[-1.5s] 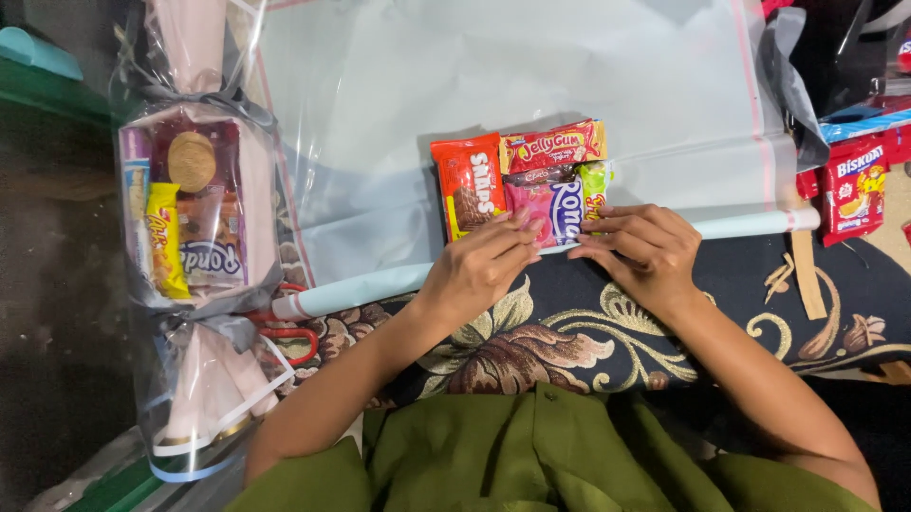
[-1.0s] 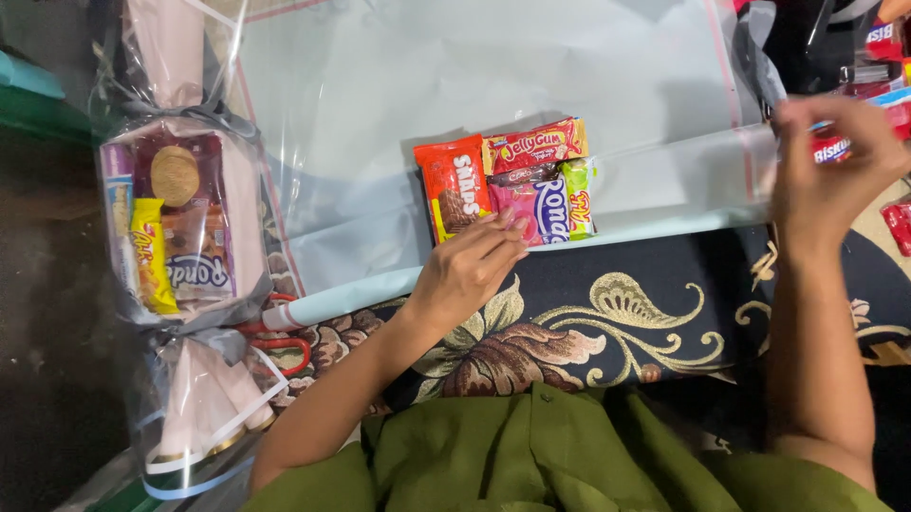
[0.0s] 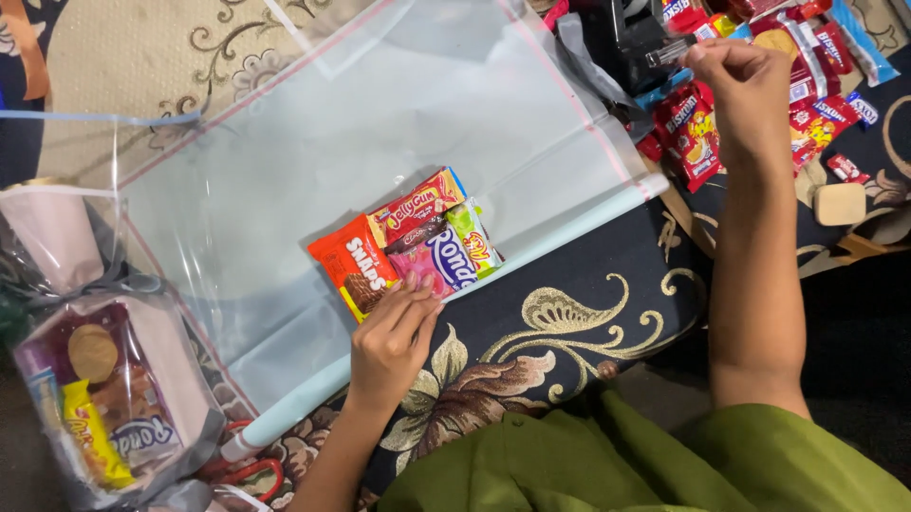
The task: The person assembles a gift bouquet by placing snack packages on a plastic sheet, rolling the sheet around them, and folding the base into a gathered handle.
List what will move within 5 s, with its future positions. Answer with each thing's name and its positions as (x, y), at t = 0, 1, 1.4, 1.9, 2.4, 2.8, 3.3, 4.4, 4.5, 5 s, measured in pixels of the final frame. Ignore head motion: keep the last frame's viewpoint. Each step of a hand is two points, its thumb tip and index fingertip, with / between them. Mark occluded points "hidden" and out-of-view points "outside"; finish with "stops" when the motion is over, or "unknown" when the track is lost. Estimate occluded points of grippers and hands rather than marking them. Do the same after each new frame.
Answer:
light blue wrapping sheet: (377, 178) (382, 170) (371, 170) (356, 176) (356, 180) (358, 180) (357, 185) (375, 194) (386, 189) (390, 192)
bundle of snack packets: (407, 245) (408, 240) (405, 239) (403, 232) (401, 233) (400, 234) (402, 236) (423, 256) (433, 258) (433, 258)
piece of clear tape: (675, 51) (687, 71) (700, 74) (465, 282) (451, 284) (447, 281) (445, 278) hidden hidden hidden
left hand: (437, 306)/(436, 303) (440, 305)/(440, 298) (440, 304)/(439, 297) (441, 293)/(435, 267) (436, 294)/(429, 263) (436, 294)/(432, 264) (433, 293)/(429, 260) (447, 339)/(442, 314) (454, 342)/(454, 333) (428, 338)/(425, 335)
right hand: (691, 48)/(681, 60) (673, 78)/(671, 88) (681, 81)/(678, 93) (466, 291)/(451, 292) (458, 287)/(449, 285) (449, 283)/(448, 278) (445, 285)/(447, 281) (431, 214)/(433, 194) (414, 207)/(445, 196) (353, 135)/(333, 83)

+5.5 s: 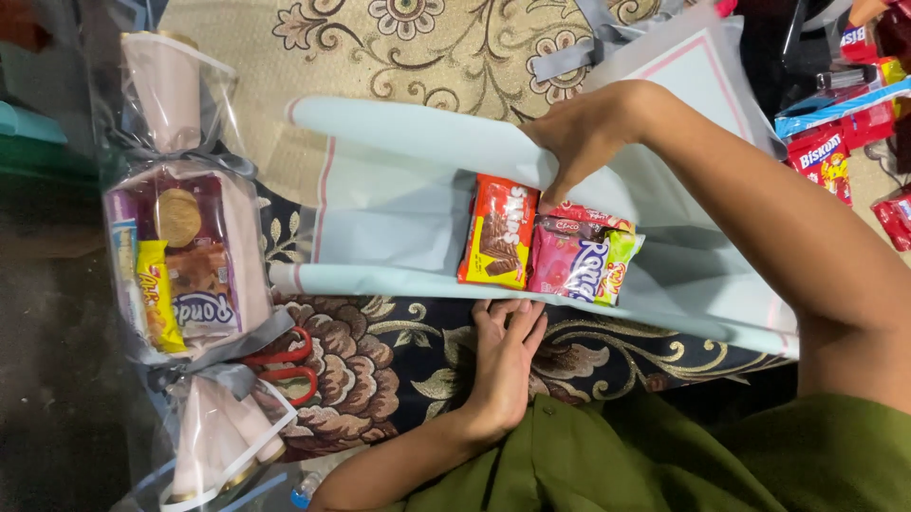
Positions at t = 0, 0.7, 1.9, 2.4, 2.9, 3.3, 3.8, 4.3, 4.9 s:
light blue wrapping sheet: (541, 213) (578, 155) (520, 178) (508, 183) (508, 183) (497, 183) (491, 184) (488, 181) (500, 176)
bundle of snack packets: (547, 245) (531, 116) (495, 89) (468, 92) stops
left hand: (523, 305)/(505, 290) (529, 140)/(464, 49) (512, 151)/(536, 94) (422, 291)/(391, 225) (385, 244)/(365, 208) (343, 62)/(335, 59) (342, 67)/(331, 67) (340, 79)/(341, 44) (491, 349)/(477, 296)
right hand: (547, 215)/(526, 163) (603, 131)/(603, 87) (465, 414)/(438, 363) (648, 213)/(653, 182) (655, 186)/(655, 163) (624, 8)/outside outside (610, 25)/outside (491, 340)/(486, 303)

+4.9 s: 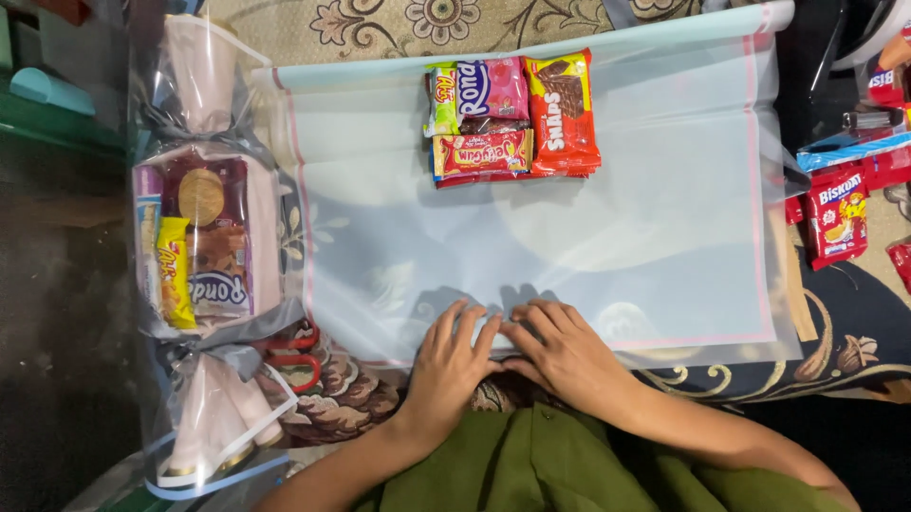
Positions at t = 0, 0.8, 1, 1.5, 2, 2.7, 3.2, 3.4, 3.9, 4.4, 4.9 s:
bundle of snack packets: (512, 117) (512, 117) (512, 117) (512, 117) (512, 117) (512, 117) (512, 117) (512, 117) (505, 139) (505, 147) (507, 158)
left hand: (503, 369)/(494, 316) (357, 368)/(388, 339) (438, 398)/(442, 357) (463, 337)/(450, 340) (463, 328)/(450, 322) (455, 333)/(441, 333) (459, 319)/(444, 310) (461, 328)/(454, 320) (459, 322)/(443, 324) (460, 319)/(451, 316) (456, 317)/(439, 301)
right hand: (505, 361)/(504, 324) (526, 350)/(537, 342) (531, 352)/(530, 347) (526, 334)/(545, 329) (536, 319)/(551, 321) (554, 320)/(579, 327) (559, 309)/(570, 298) (556, 323)/(574, 311) (572, 310)/(587, 312) (562, 322)/(578, 304) (568, 291)/(574, 288)

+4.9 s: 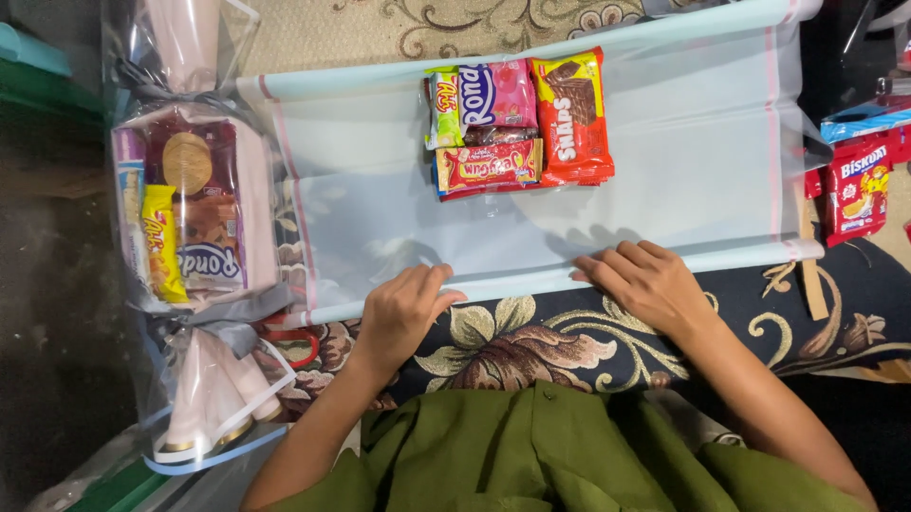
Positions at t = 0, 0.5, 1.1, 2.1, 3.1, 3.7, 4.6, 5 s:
bundle of snack packets: (520, 124) (520, 123) (522, 154) (529, 179) (524, 183) (520, 180) (526, 169) (548, 162)
left hand: (461, 293)/(444, 277) (464, 299)/(457, 292) (469, 304)/(459, 284) (469, 273)/(462, 269) (472, 255)/(475, 246) (522, 248)/(511, 242) (526, 237)/(520, 236) (532, 238)/(530, 230)
right hand: (579, 267)/(585, 264) (576, 283)/(589, 272) (569, 287)/(583, 274) (586, 265)/(588, 260) (555, 244)/(559, 245) (551, 249)/(559, 245) (558, 244)/(565, 234) outside

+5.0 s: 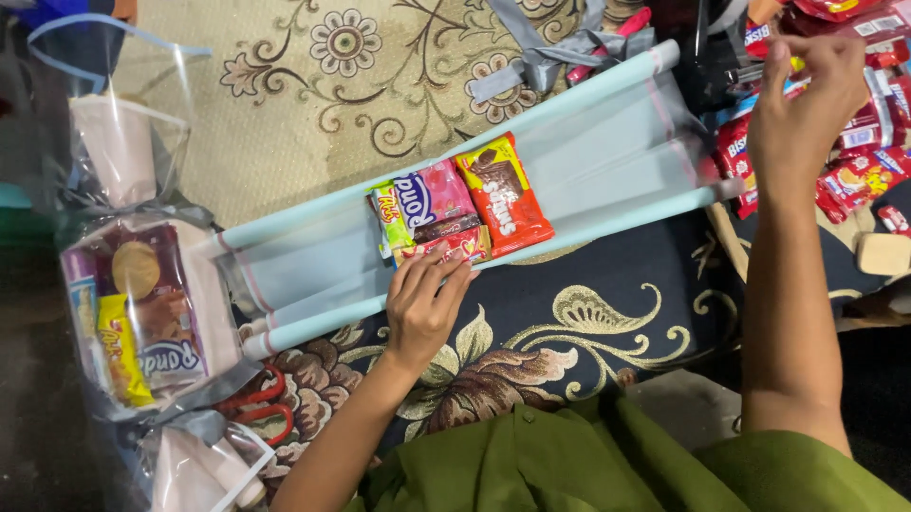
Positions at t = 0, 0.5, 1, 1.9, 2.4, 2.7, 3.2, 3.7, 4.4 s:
piece of clear tape: hidden hidden (760, 74) (537, 242) (494, 263) (496, 264) (479, 260) stops
left hand: (473, 270)/(468, 264) (481, 267)/(475, 265) (480, 268)/(476, 266) (479, 262)/(476, 257) (481, 262)/(474, 259) (478, 264)/(474, 262) (475, 265)/(465, 256) stops
right hand: (782, 36)/(772, 45) (766, 33)/(745, 50) (780, 71)/(765, 91) (542, 240)/(539, 228) (496, 263)/(518, 206) (502, 264)/(509, 249) (486, 264)/(484, 252) (483, 275)/(481, 251) (476, 271)/(503, 253)

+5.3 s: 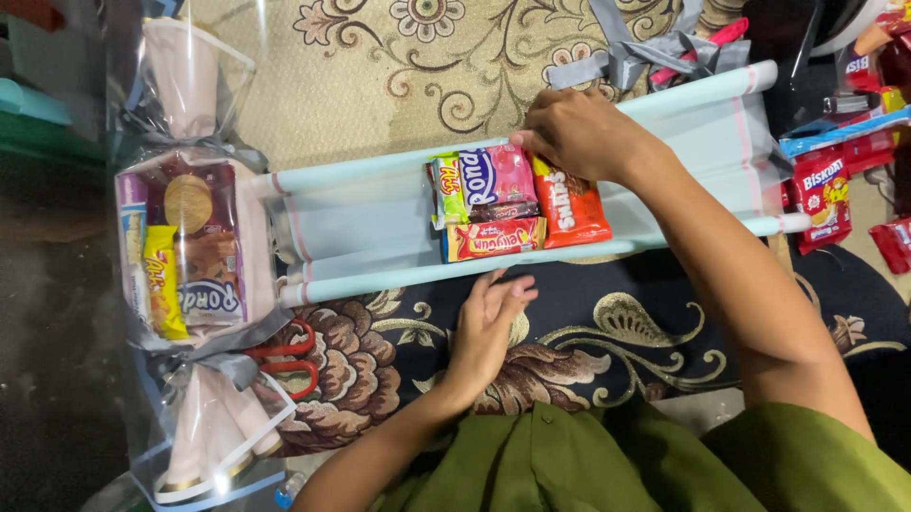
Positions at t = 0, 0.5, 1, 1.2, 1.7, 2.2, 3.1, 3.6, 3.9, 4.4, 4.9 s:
light blue wrapping sheet: (527, 199) (503, 171) (487, 157) (490, 162) (490, 169) (487, 164) (481, 161) (483, 167) stops
bundle of snack packets: (518, 201) (526, 175) (485, 140) (489, 156) (490, 161) (485, 153) (480, 146) (481, 153) stops
left hand: (515, 291)/(507, 267) (522, 272)/(477, 225) (450, 182)/(413, 148) (457, 192)/(415, 158) (470, 302)/(452, 275) (467, 281)/(461, 252) (451, 259)/(480, 260) (475, 255)/(493, 260) (487, 245)/(496, 267) (481, 252)/(469, 248) (431, 290)/(421, 250)
right hand: (510, 139)/(530, 139) (589, 114)/(582, 86) (532, 191)/(537, 152) (537, 215)/(555, 158) (556, 290)/(568, 249) (558, 261)/(544, 243) (540, 234)/(516, 255) (537, 250)/(489, 266) (531, 245)/(488, 268) (535, 235)/(485, 270) (548, 252)/(510, 280)

